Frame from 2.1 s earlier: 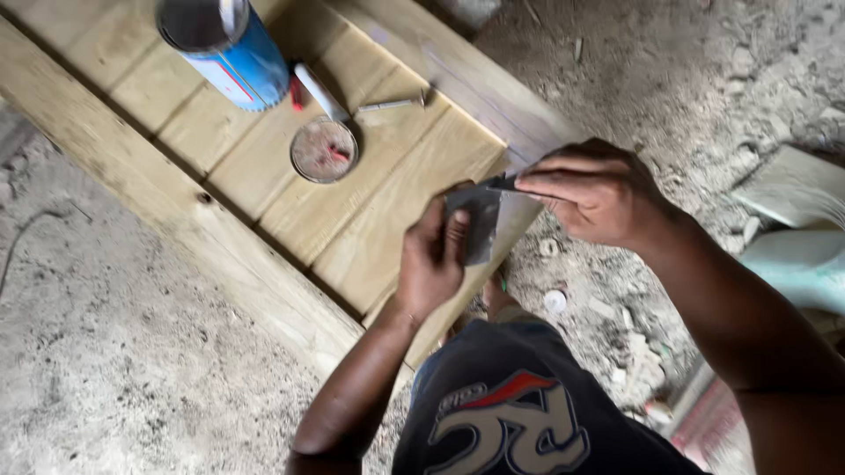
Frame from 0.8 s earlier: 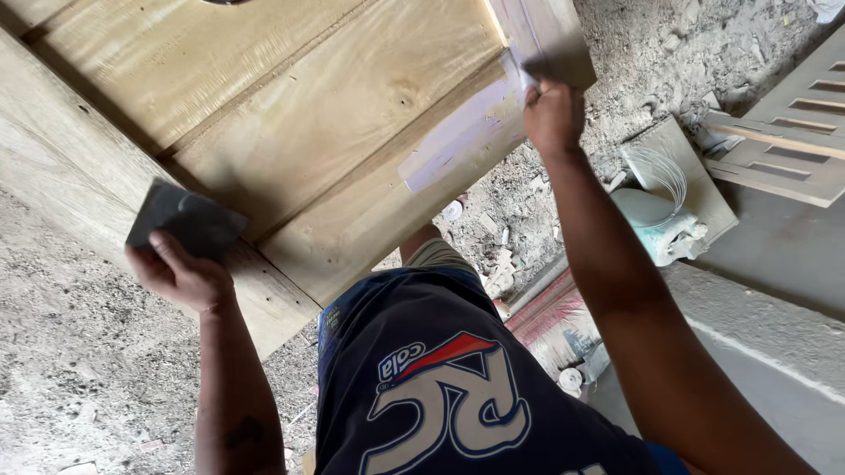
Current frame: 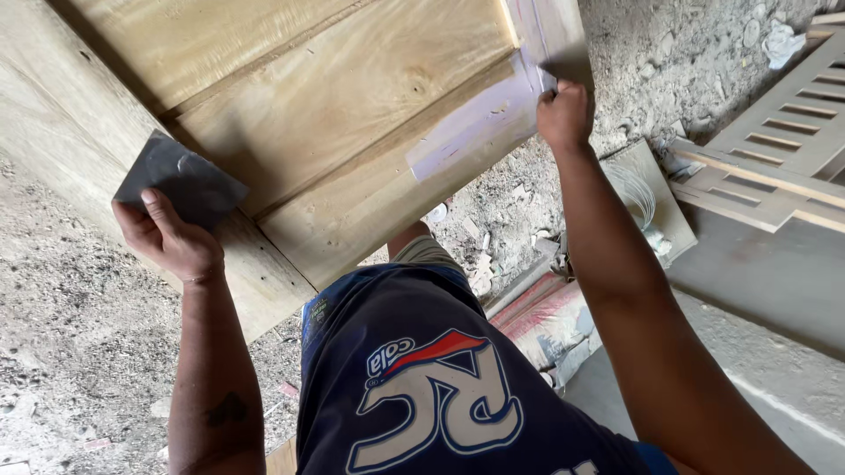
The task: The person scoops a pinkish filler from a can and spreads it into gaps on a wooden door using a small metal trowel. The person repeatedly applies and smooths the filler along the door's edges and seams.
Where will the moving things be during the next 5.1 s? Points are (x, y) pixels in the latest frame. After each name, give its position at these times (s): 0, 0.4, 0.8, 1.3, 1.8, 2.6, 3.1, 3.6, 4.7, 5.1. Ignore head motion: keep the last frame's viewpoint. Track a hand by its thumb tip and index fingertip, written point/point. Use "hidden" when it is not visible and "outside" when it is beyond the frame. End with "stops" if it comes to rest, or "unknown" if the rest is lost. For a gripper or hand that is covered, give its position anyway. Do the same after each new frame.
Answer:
square metal scraper blade: (181, 183) (180, 187) (180, 188) (180, 184) (185, 181) (188, 183) (192, 207) (415, 172) (531, 225) (566, 140)
square metal scraper blade: (543, 82) (472, 122) (524, 101) (526, 67) (471, 137) (541, 104) (433, 135) (544, 195) (600, 154) (583, 116)
left hand: (142, 195)/(153, 187) (140, 199)/(152, 191) (144, 199)/(156, 197) (143, 195)/(155, 191) (145, 187)/(161, 191) (147, 183)/(165, 187) (164, 221)/(162, 200) (388, 183)/(380, 159) (518, 209)/(521, 181) (551, 127)/(548, 105)
right hand: (550, 96)/(550, 100) (468, 134)/(470, 115) (534, 107)/(534, 122) (537, 77)/(526, 56) (483, 153)/(468, 129) (530, 150)/(522, 132) (441, 155)/(435, 148) (545, 228)/(550, 205) (655, 98)/(592, 84) (588, 100)/(591, 67)

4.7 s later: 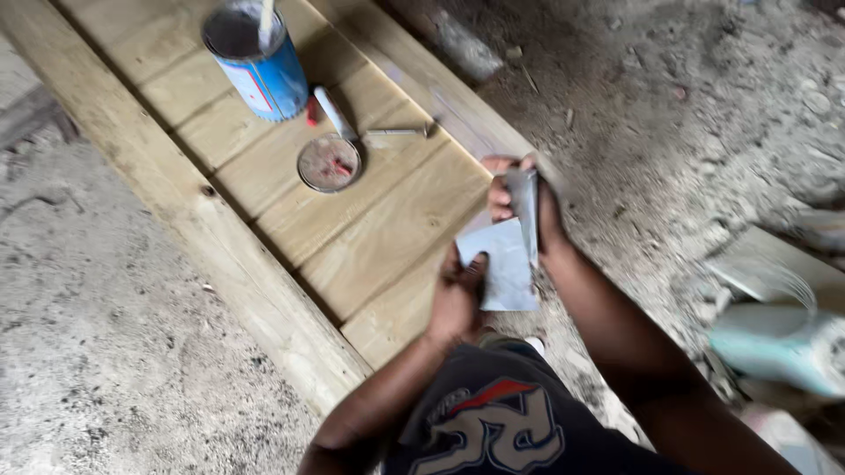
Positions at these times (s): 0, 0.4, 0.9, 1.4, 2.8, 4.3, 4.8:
square metal scraper blade: (498, 267) (492, 204) (571, 145) (489, 338) (509, 259) outside outside
square metal scraper blade: (524, 208) (532, 200) (581, 124) (506, 233) (528, 175) (310, 291) (309, 158)
left hand: (480, 255)/(479, 239) (475, 199)/(471, 190) (563, 154)/(557, 127) (497, 350)/(478, 360) (507, 278)/(480, 278) outside outside
right hand: (537, 167)/(494, 172) (529, 189)/(521, 172) (580, 126)/(584, 116) (512, 214)/(507, 229) (545, 180)/(537, 175) (297, 267)/(291, 265) unknown

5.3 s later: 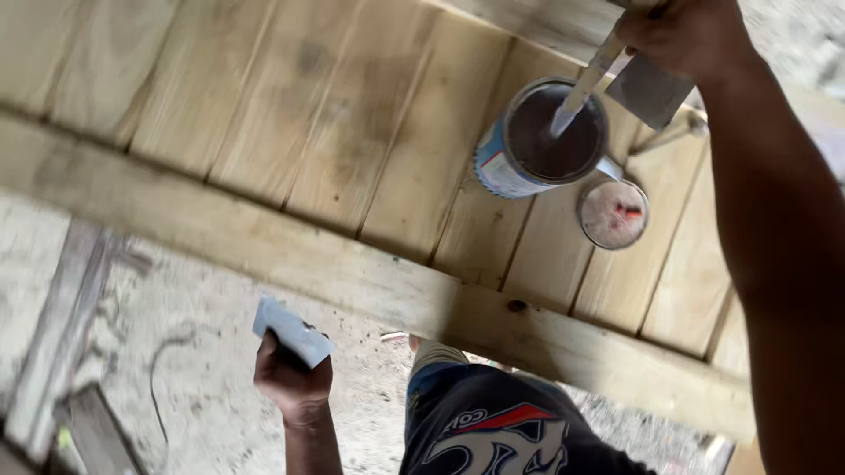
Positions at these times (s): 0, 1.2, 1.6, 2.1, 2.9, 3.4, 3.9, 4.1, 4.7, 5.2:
square metal scraper blade: (292, 332) (531, 131) (572, 130) (560, 124) (568, 146) (572, 146) (595, 156) (597, 160) (584, 173) (563, 163)
square metal scraper blade: (650, 90) (748, 293) (715, 312) (761, 359) (730, 336) (767, 347) (765, 343) (802, 362) (818, 353) (725, 315)
long wooden stirring stick: (597, 66) (779, 200) (729, 212) (739, 245) (726, 226) (830, 242) (780, 235) (804, 246) outside (744, 199)
left hand: (263, 329)/(275, 301) (511, 115)/(525, 109) (549, 106)/(573, 103) (541, 110)/(563, 109) (543, 129)/(566, 128) (547, 131)/(573, 128) (563, 138)/(589, 133) (569, 145)/(594, 136) (539, 143)/(582, 142) (525, 143)/(563, 138)
right hand: (644, 13)/(642, 11) outside/(835, 220) (767, 241)/(770, 218) (774, 299)/(782, 280) (755, 289)/(767, 271) outside outside outside outside outside/(831, 229)

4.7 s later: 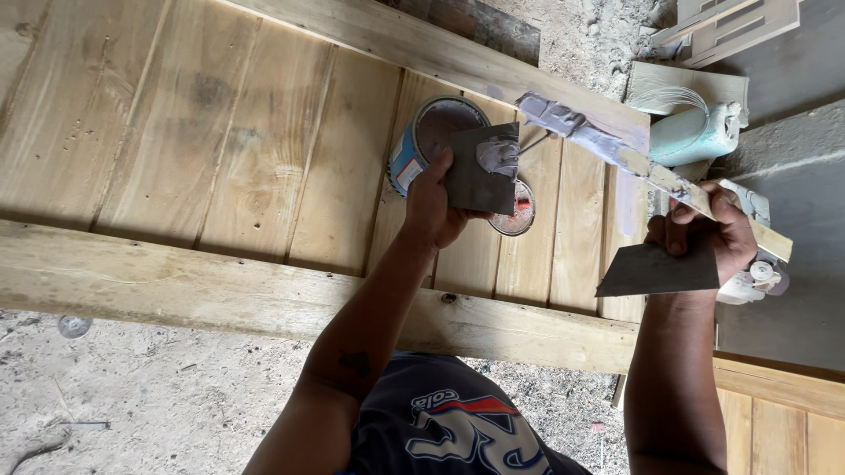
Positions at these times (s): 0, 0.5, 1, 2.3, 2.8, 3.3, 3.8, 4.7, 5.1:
square metal scraper blade: (483, 169) (466, 163) (465, 155) (388, 291) (428, 300) (402, 301) (397, 299) (517, 271) (558, 267)
square metal scraper blade: (657, 270) (600, 260) (627, 263) (522, 252) (545, 231) (523, 207) (518, 208) (599, 274) (621, 289)
long wooden stirring stick: (650, 172) (593, 171) (629, 162) (529, 156) stops
left hand: (445, 149)/(477, 145) (434, 149)/(462, 143) (423, 143)/(454, 136) (355, 309)/(370, 287) (398, 304)/(412, 284) (370, 306)/(385, 286) (365, 304)/(378, 286) (512, 292)/(496, 260) (549, 299)/(540, 258)
right hand: (727, 198)/(705, 203) (658, 197)/(645, 185) (699, 193)/(678, 186) (546, 242)/(527, 229) (546, 222)/(549, 215) (531, 207)/(524, 203) (521, 215)/(514, 209) (605, 285)/(606, 277) (628, 312)/(628, 296)

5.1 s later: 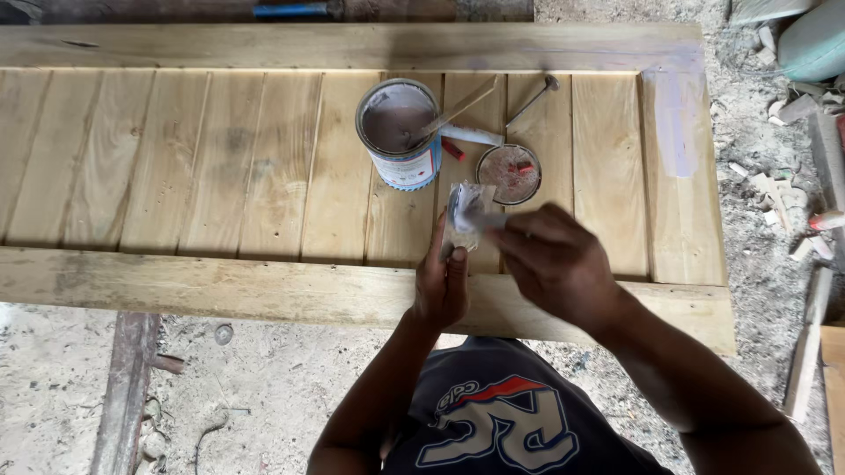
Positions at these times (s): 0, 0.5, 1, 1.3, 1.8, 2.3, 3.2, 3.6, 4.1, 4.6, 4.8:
square metal scraper blade: (465, 218) (459, 206) (471, 202) (469, 198) (463, 205) (465, 215) (478, 207) (490, 212) (491, 210) (481, 205) (475, 199)
square metal scraper blade: (486, 222) (504, 191) (511, 195) (514, 197) (504, 207) (514, 225) (536, 200) (540, 227) (555, 198) (554, 206) (523, 222)
left hand: (455, 251)/(447, 212) (453, 242)/(441, 209) (459, 241)/(447, 210) (458, 234)/(454, 201) (450, 242)/(439, 213) (460, 253)/(451, 219) (471, 249)/(454, 212) (489, 256)/(474, 216) (490, 250)/(479, 211) (479, 248)/(463, 206) (471, 247)/(463, 209)
right hand: (507, 247)/(489, 227) (512, 234)/(500, 217) (519, 221)/(511, 209) (518, 233)/(511, 217) (515, 230)/(503, 213) (522, 244)/(511, 229) (542, 237)/(527, 218) (547, 262)/(530, 243) (552, 261)/(541, 234) (546, 229)/(535, 210) (534, 252)/(515, 230)

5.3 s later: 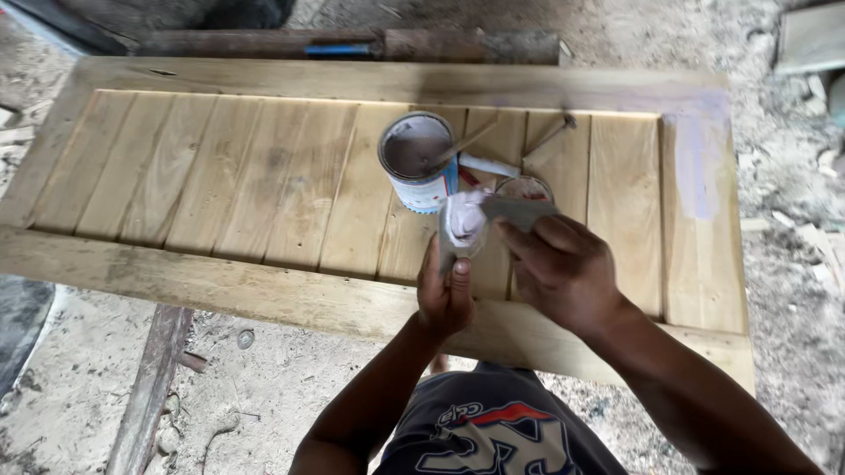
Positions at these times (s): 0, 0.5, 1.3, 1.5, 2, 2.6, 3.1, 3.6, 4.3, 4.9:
square metal scraper blade: (463, 223) (451, 220) (469, 219) (480, 222) (475, 221) (530, 246) (561, 271) (551, 274) (554, 277) (554, 282)
square metal scraper blade: (518, 212) (509, 237) (532, 212) (533, 212) (551, 217) (583, 276) (618, 229) (587, 238) (588, 231) (599, 244)
left hand: (461, 260)/(456, 226) (445, 260)/(434, 217) (438, 239)/(448, 209) (438, 243)/(449, 215) (436, 236)/(449, 226) (483, 245)/(502, 216) (515, 262)/(540, 244) (517, 258)/(535, 247) (521, 263)/(538, 249) (523, 270)/(539, 258)
right hand: (514, 261)/(498, 235) (510, 263)/(490, 240) (534, 237)/(534, 224) (538, 227)/(542, 212) (568, 237)/(555, 222) (561, 218)/(571, 168) (672, 171)/(575, 147) (613, 177)/(569, 160) (615, 183)/(552, 177) (637, 183)/(561, 183)

